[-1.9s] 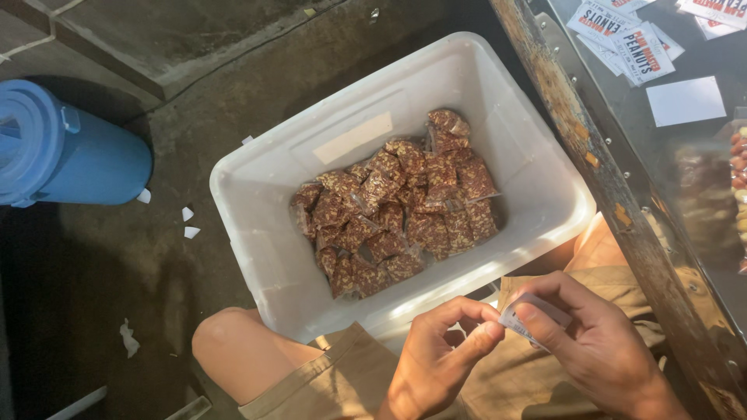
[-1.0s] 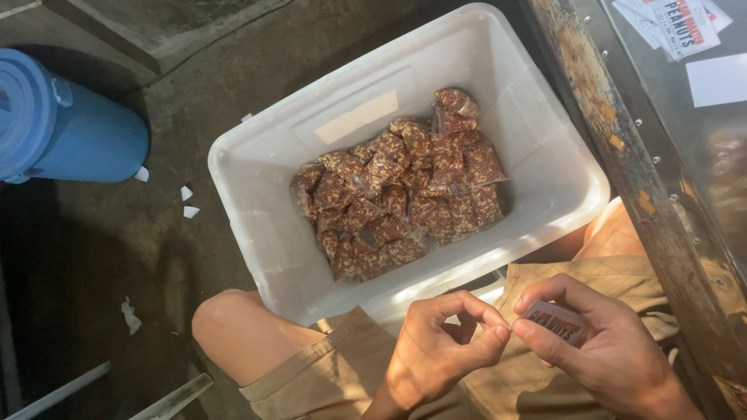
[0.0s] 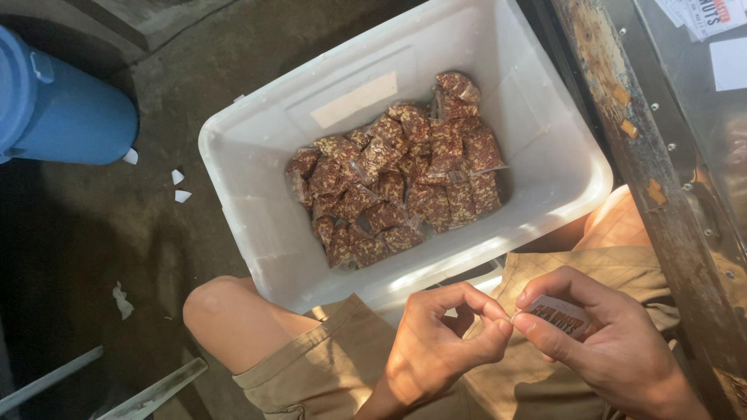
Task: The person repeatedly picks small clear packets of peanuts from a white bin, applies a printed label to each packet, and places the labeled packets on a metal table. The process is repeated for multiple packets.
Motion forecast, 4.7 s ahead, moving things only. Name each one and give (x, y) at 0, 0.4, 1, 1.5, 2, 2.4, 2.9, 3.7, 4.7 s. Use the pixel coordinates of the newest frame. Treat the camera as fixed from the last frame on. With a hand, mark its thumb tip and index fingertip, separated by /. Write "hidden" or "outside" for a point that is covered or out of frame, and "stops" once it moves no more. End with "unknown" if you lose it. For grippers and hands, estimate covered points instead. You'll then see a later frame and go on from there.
printed peanut label: (557, 318) (559, 319) (561, 317) (558, 319) (497, 283) (495, 300) (534, 248) (479, 229) (532, 280)
white label backing paper: hidden hidden hidden hidden hidden hidden (189, 243) (126, 328) (126, 328)
left hand: (509, 328)/(505, 326) (506, 328)/(502, 327) (505, 326)/(501, 326) (504, 328)/(497, 324) (488, 315)/(474, 312) (492, 320)/(481, 309) (265, 283)/(291, 294) (441, 210)/(437, 197) (453, 157)/(433, 140)
right hand: (528, 330)/(531, 305) (531, 332)/(536, 306) (533, 328)/(537, 305) (534, 333)/(537, 307) (511, 312)/(522, 280) (512, 316)/(520, 302) (559, 259)/(569, 253) (507, 230)/(516, 225) (564, 262)/(563, 256)

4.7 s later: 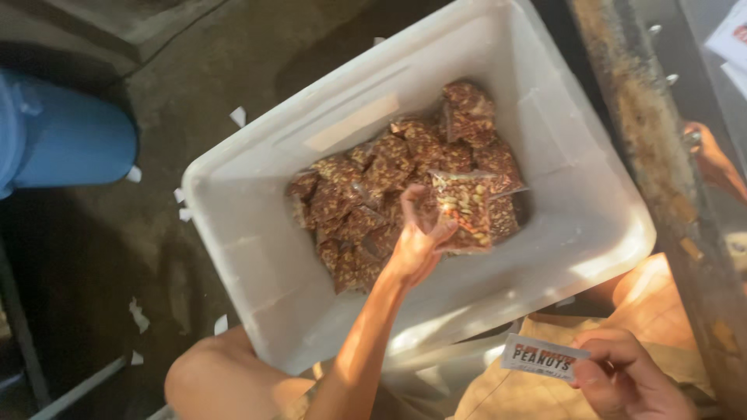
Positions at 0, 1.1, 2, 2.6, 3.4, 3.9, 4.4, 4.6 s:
printed peanut label: (544, 358) (484, 331) (473, 334) (478, 339) (497, 352) hidden hidden hidden
clear packet of peanuts: (462, 211) (471, 307) (469, 313) (470, 313) (486, 330) hidden hidden hidden
printed peanut label: hidden hidden hidden hidden outside outside outside (670, 388)
left hand: (452, 221)/(429, 191) (470, 401)/(456, 326) (458, 409)/(450, 333) (435, 354)/(456, 331) (503, 391)/(465, 317) unknown
right hand: (581, 367)/(580, 357) (493, 350)/(497, 342) (488, 336)/(508, 290) (482, 363)/(498, 297) (539, 323)/(514, 301) (557, 346)/(535, 334) (571, 387)/(551, 374) outside/(632, 398)

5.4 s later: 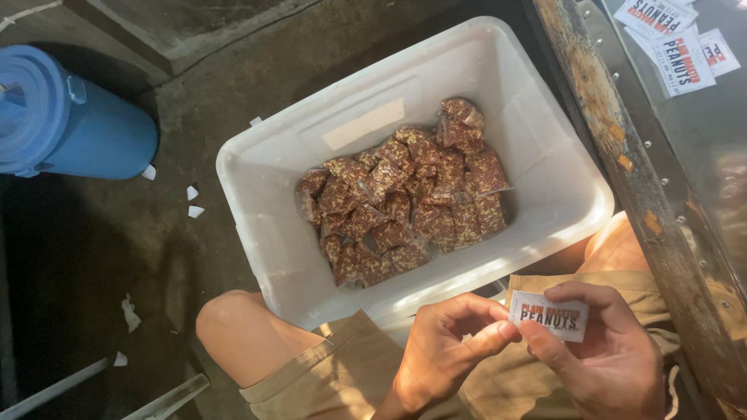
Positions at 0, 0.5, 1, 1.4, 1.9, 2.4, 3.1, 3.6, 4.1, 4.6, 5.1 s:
printed peanut label: (549, 316) (558, 329) (558, 333) stops
left hand: (507, 329)/(509, 320) (512, 334)/(509, 333) (507, 335)/(506, 331) (509, 336)/(509, 333) (507, 338)/(507, 339) (509, 342)/(505, 342) (508, 342)/(504, 340) (512, 344)/(507, 346) (514, 351)/(508, 349) (514, 352)/(507, 351) (515, 356)/(501, 350)
right hand: (536, 332)/(553, 297) (532, 337)/(563, 308) (526, 340)/(557, 310) (528, 341)/(564, 312) (534, 347)/(569, 313) (532, 348)/(568, 315) (530, 347)/(568, 318) (538, 350)/(575, 316) (540, 350)/(576, 318) (537, 351)/(573, 317) (539, 351)/(568, 313)

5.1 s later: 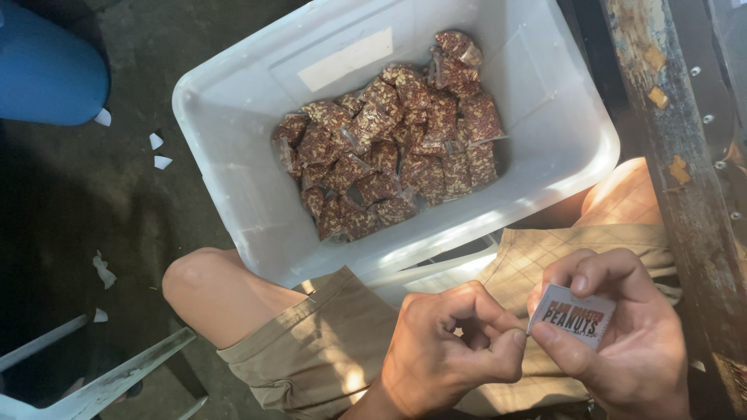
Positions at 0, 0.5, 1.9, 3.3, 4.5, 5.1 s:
printed peanut label: (573, 316) (575, 319) (523, 294) (497, 292) (460, 241) (544, 178)
left hand: (521, 342)/(505, 335) (523, 345)/(506, 332) (510, 333)/(492, 320) (504, 324)/(493, 310) (431, 242)/(429, 240) (498, 147)/(498, 137)
right hand: (543, 331)/(579, 291) (545, 333)/(576, 303) (535, 311)/(546, 289) (532, 304)/(528, 296) (494, 243)/(501, 225) (577, 208)/(579, 201)

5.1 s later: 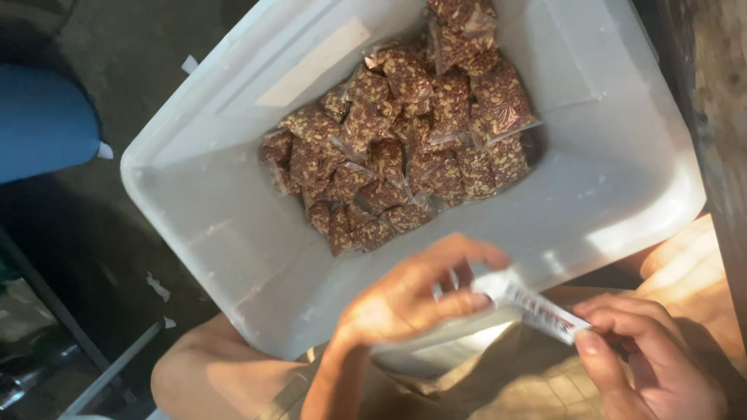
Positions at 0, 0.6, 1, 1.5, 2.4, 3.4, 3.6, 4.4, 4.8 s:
printed peanut label: (537, 308) (538, 322) (518, 331) outside outside outside (399, 405) (383, 398) (398, 392)
clear packet of peanuts: (366, 114) (386, 110) (399, 171) (389, 347) (392, 301) (392, 340) (394, 343) (402, 339) (396, 348)
left hand: (469, 283)/(474, 252) (381, 151)/(388, 111) (364, 199)/(355, 172) outside/(394, 363) (357, 365)/(337, 314) outside/(333, 376) outside/(336, 381) outside/(339, 369) outside/(332, 383)
right hand: (585, 338)/(588, 328) (578, 334)/(584, 327) (564, 347)/(562, 340) outside outside outside (415, 417)/(421, 401) (399, 406)/(406, 397) (400, 408)/(418, 355)

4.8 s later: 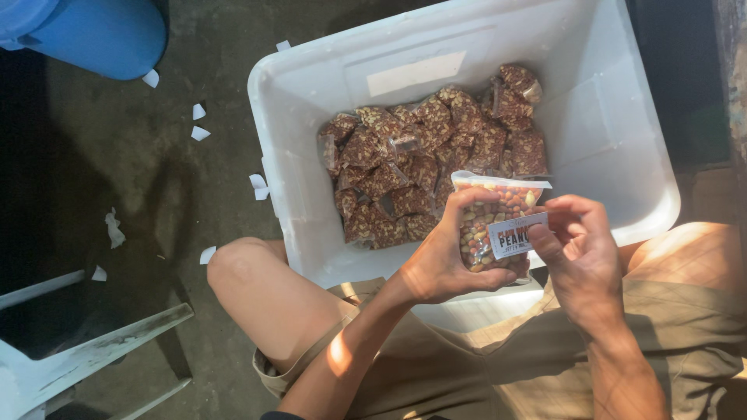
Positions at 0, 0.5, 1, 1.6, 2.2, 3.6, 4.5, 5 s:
printed peanut label: (518, 234) (536, 230) (498, 228) (499, 230) (510, 237) (500, 236) hidden hidden
clear packet of peanuts: (496, 226) (487, 217) (491, 217) (493, 218) (504, 228) (503, 229) outside hidden
left hand: (508, 280)/(491, 195) (506, 264)/(482, 187) (513, 264)/(488, 187) (512, 266)/(490, 188) (498, 258)/(502, 193) (484, 252)/(482, 207) outside outside
right hand: (533, 233)/(548, 206) (562, 232)/(560, 225) (521, 226)/(518, 223) (515, 226)/(523, 223) (540, 221)/(552, 188) (527, 242)/(539, 199) (560, 263)/(548, 251) (567, 276)/(556, 272)

